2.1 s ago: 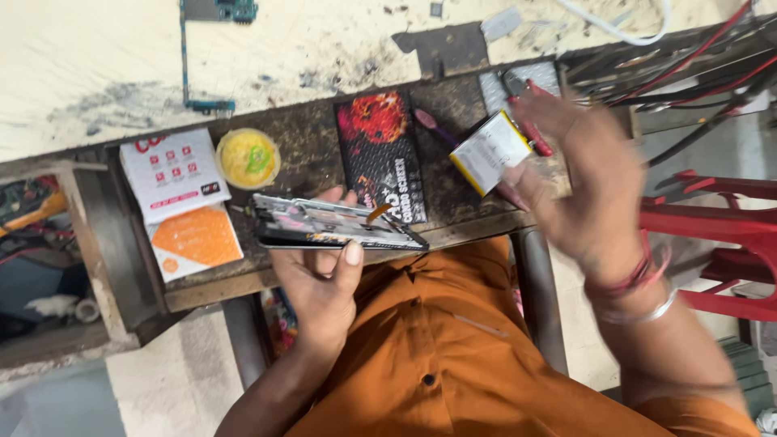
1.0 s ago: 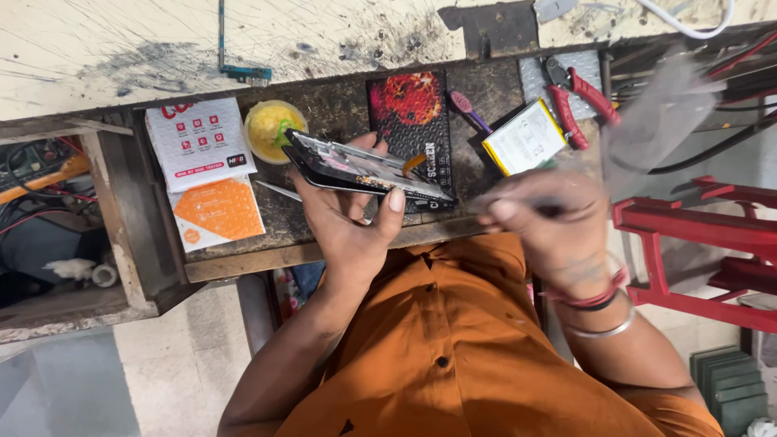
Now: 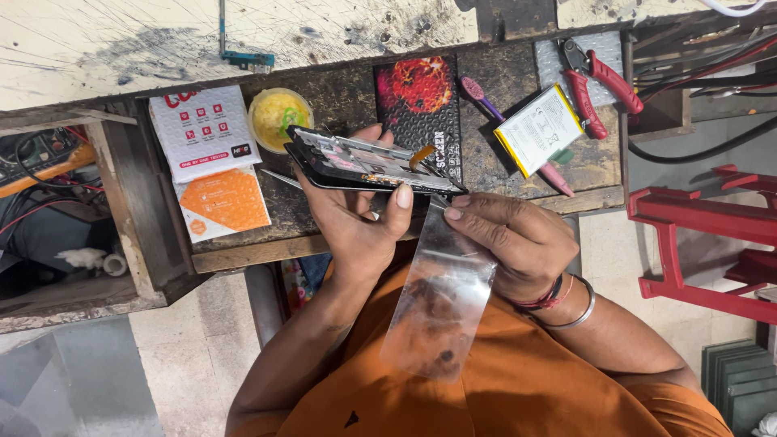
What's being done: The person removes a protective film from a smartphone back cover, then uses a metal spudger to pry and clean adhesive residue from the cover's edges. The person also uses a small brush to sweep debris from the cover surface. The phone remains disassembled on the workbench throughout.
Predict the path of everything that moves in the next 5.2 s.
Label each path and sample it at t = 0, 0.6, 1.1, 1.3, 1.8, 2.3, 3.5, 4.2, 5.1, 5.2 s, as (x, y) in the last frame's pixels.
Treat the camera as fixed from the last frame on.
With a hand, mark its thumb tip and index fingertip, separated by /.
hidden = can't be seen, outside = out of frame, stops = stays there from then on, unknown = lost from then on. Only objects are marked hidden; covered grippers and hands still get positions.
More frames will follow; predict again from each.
phone chassis with black and silver plate: (374, 161) (379, 165) (382, 169) (384, 169) (386, 172) (379, 169) (428, 193) (452, 191) stops
phone display panel with orange flex cable: (358, 183) (360, 192) (361, 198) (362, 201) (365, 206) (359, 200) (416, 214) (420, 219) (409, 233) (407, 234)
clear plastic film: (439, 291) (434, 290) (438, 291) (441, 289) (443, 289) (441, 278) (710, 205) (647, 94) hidden hidden
left hand: (407, 186)/(314, 132) (414, 193)/(306, 142) (422, 197)/(311, 148) (423, 201)/(309, 150) (427, 203)/(317, 149) (419, 198)/(319, 144) (462, 225)/(379, 166) (468, 222)/(390, 184) (459, 233)/(382, 203) (459, 233)/(380, 201)
right hand: (452, 229)/(453, 211) (456, 219)/(458, 202) (464, 221)/(465, 195) (467, 222)/(466, 197) (468, 222)/(469, 198) (474, 218)/(476, 199) (521, 215)/(519, 207) (521, 186)/(531, 156) (665, 21)/(636, 29) (662, 40)/(645, 28)

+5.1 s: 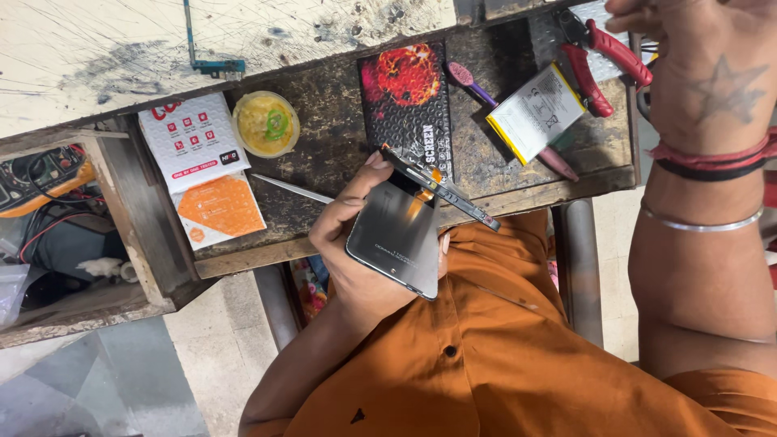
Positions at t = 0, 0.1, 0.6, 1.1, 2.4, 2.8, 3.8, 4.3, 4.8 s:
phone chassis with black and silver plate: (439, 188) (439, 189) (453, 185) (500, 136) (568, 114) (572, 115) (642, 108) (603, 128) (558, 128)
phone display panel with orange flex cable: (396, 233) (395, 235) (395, 235) (385, 257) (363, 236) (365, 232) (230, 247) (202, 189) (194, 243)
left hand: (451, 230)/(364, 205) (450, 230)/(362, 203) (453, 234)/(363, 205) (436, 275)/(348, 233) (385, 278)/(320, 224) (387, 275)/(320, 226) (187, 247)/(211, 198) (180, 173)/(168, 149) (163, 221)/(152, 179)
right hand: outside (661, 4)/outside (460, 210)/(461, 178) (499, 179)/(502, 170) (592, 152)/(572, 146) (595, 157)/(579, 162) (663, 146)/(649, 154) (627, 160)/(620, 171) (578, 157)/(565, 152)

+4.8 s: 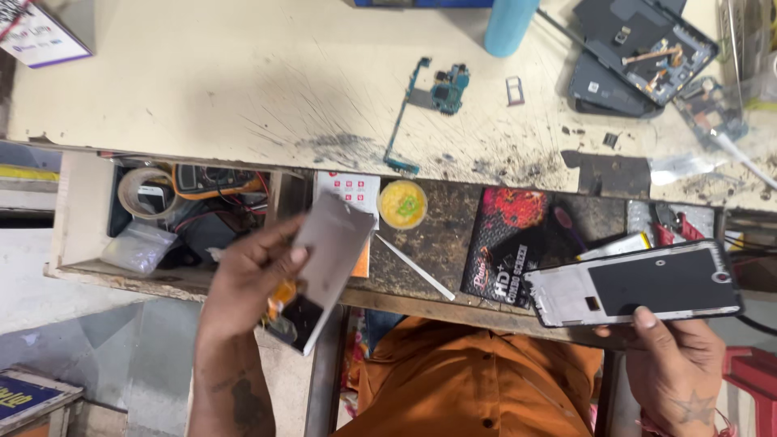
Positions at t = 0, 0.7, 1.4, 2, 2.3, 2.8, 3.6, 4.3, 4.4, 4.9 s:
phone chassis with black and silver plate: (634, 284) (624, 280) (547, 254) (564, 281) (578, 281) (610, 272) (597, 283) (595, 263) (599, 263) (606, 258)
phone display panel with orange flex cable: (318, 269) (305, 29) stops
left hand: (305, 246)/(306, 212) (278, 19)/outside (463, 269)/(466, 246) (462, 288)/(459, 277) (484, 297)/(478, 294) (527, 312)/(515, 320) (495, 323)/(474, 328) (494, 343)/(481, 345) (498, 347)/(487, 347) (517, 403)/(509, 396)
right hand: (647, 315)/(636, 306) (634, 309)/(627, 298) (566, 281)/(546, 272) (582, 304)/(561, 295) (597, 303)/(577, 298) (629, 291)/(611, 284) (629, 310)/(606, 301) (621, 292)/(604, 275) (622, 292)/(606, 275) (628, 292)/(614, 275)

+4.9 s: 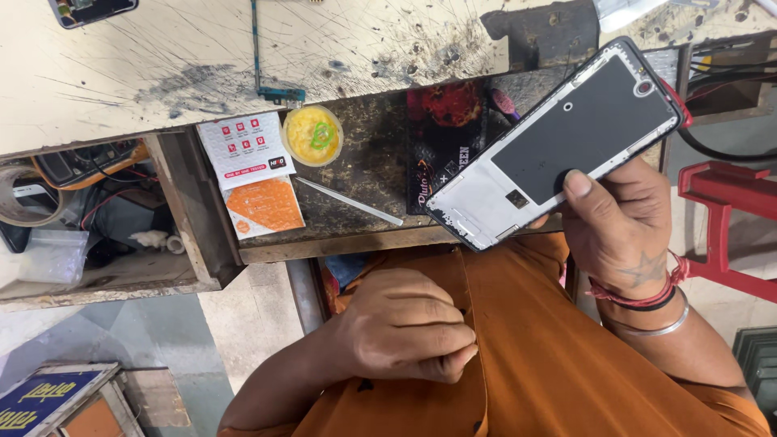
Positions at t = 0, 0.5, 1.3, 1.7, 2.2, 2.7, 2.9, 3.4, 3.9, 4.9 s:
phone chassis with black and silver plate: (552, 144) (559, 150) (515, 193) (524, 203) (509, 250) (521, 269) (525, 274) (523, 275) (497, 280) (386, 188)
left hand: (470, 333)/(460, 331) (429, 238)/(425, 227) (415, 229)/(402, 240) (432, 266)/(424, 261) (441, 337)/(455, 327) (457, 357)/(464, 350) (463, 362)/(469, 355) (458, 358)/(468, 346) (448, 356)/(458, 354) (403, 222)/(422, 204)
right hand: (579, 180)/(563, 163) (578, 193)/(568, 178) (526, 222)/(520, 218) (535, 230)/(523, 219) (543, 237)/(522, 229) (540, 261)/(527, 251) (545, 265)/(531, 255) (546, 276)/(530, 261) (526, 275)/(505, 265) (478, 245)/(480, 227)

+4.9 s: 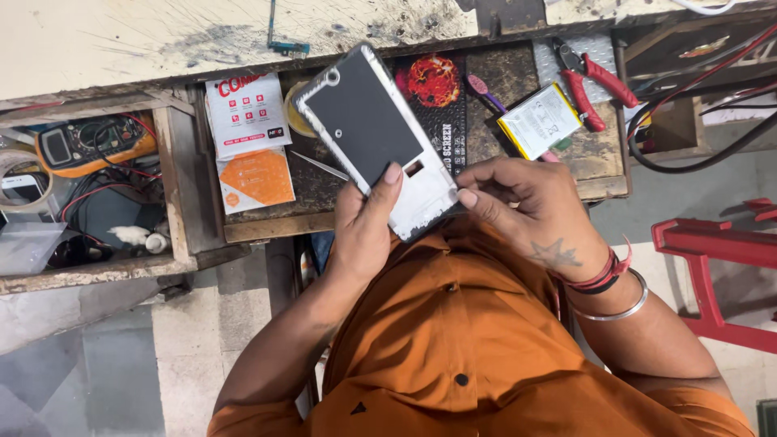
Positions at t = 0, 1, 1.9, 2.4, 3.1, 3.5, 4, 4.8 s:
phone chassis with black and silver plate: (376, 141) (367, 122) (375, 132) (367, 136) (393, 181) (397, 186) (387, 174) (379, 132)
left hand: (392, 173)/(410, 167) (391, 152)/(404, 151) (408, 158)/(409, 146) (400, 160)/(405, 151) (430, 173)/(432, 141) (433, 174)/(436, 143) (423, 167)/(425, 138) (408, 162)/(415, 152)
right hand: (463, 193)/(464, 181) (457, 176)/(459, 170) (449, 172)/(456, 161) (452, 186)/(459, 179) (453, 152)/(461, 149) (459, 152)/(461, 151) (456, 174)/(460, 172) (455, 159)/(460, 156)

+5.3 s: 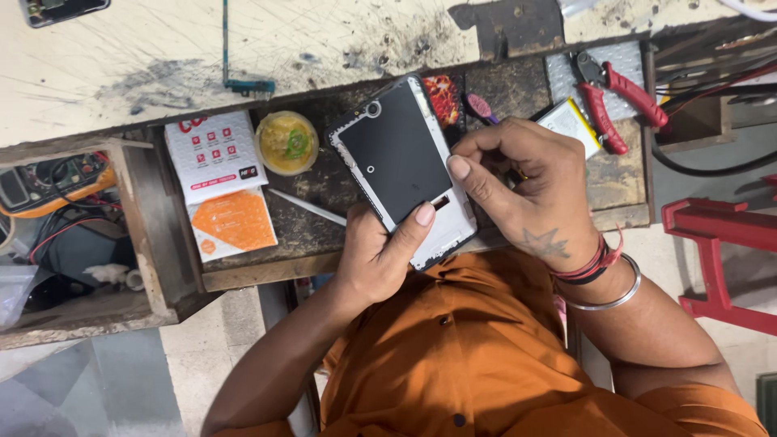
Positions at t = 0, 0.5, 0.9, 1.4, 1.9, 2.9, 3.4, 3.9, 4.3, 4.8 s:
phone chassis with black and silver plate: (403, 172) (430, 156) (417, 167) (426, 171) (430, 176) (432, 234) (423, 160) (415, 168) (408, 163) (417, 165)
left hand: (427, 203)/(434, 207) (427, 162)/(446, 142) (400, 135)/(444, 113) (412, 146)/(453, 144) (413, 159)/(449, 154) (422, 227)/(455, 201) (344, 119)/(450, 121) (344, 112)/(452, 99) (344, 105)/(449, 88) (365, 120)/(453, 95)
right hand: (456, 161)/(466, 157) (473, 126)/(475, 117) (466, 139)/(478, 152) (473, 139)/(487, 152) (474, 151)/(490, 153) (475, 197)/(490, 205) (467, 96)/(479, 125) (472, 114)/(476, 148) (471, 131)/(468, 134) (469, 129)/(473, 136)

